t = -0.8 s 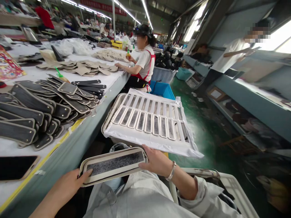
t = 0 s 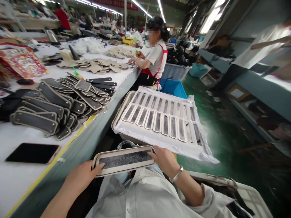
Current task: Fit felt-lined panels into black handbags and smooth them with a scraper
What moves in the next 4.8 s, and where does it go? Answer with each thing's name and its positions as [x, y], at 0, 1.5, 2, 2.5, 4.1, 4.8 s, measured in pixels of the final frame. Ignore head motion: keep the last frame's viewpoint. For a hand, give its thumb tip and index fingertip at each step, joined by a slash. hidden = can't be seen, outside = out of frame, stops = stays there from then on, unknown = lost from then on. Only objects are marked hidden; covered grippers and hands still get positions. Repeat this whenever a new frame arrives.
black handbag with felt-lined base panel: [125, 160] [126, 158] [107, 158] [127, 158] [128, 159] [117, 157]
left hand: [103, 163]/[95, 172] [94, 171]/[97, 163] [96, 162]/[97, 164] [95, 161]/[104, 156] [96, 162]/[94, 170] [103, 159]/[97, 160]

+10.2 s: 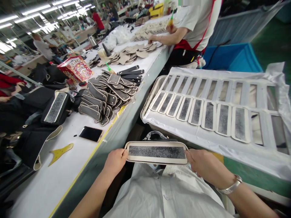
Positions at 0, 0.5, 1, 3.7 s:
left hand: [127, 150]/[125, 160] [123, 145]/[127, 154] [126, 148]/[125, 153] [128, 148]/[125, 156]

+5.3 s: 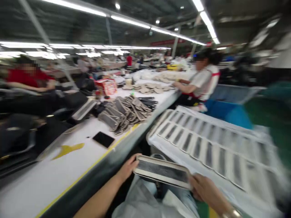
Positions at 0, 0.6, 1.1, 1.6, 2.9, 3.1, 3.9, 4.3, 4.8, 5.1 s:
black handbag with felt-lined base panel: [162, 172] [158, 172] [163, 174] [167, 175] [161, 173] [160, 173] [157, 169] stops
left hand: [140, 162]/[142, 156] [178, 169]/[181, 169] unknown

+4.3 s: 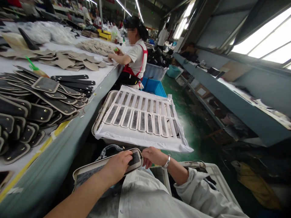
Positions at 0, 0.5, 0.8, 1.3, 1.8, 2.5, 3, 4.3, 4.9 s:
left hand: [127, 164]/[133, 159] [131, 152]/[136, 149] [135, 148]/[133, 152] [134, 147]/[133, 151] [133, 153]/[134, 150] [131, 161]/[135, 158] [131, 163]/[136, 161] [131, 162]/[137, 159] [127, 165]/[135, 145]

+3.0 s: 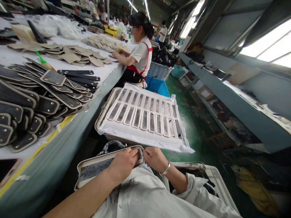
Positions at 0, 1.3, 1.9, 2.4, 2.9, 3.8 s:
left hand: [134, 160]/[139, 157] [134, 158]/[140, 156] [130, 161]/[138, 142] [131, 160]/[139, 142] [130, 160]/[138, 142] [76, 169]/[72, 173]
right hand: [145, 153]/[147, 160] [143, 149]/[145, 157] [144, 150]/[147, 157] [145, 151]/[145, 155] [141, 151]/[144, 154] [138, 152]/[142, 155]

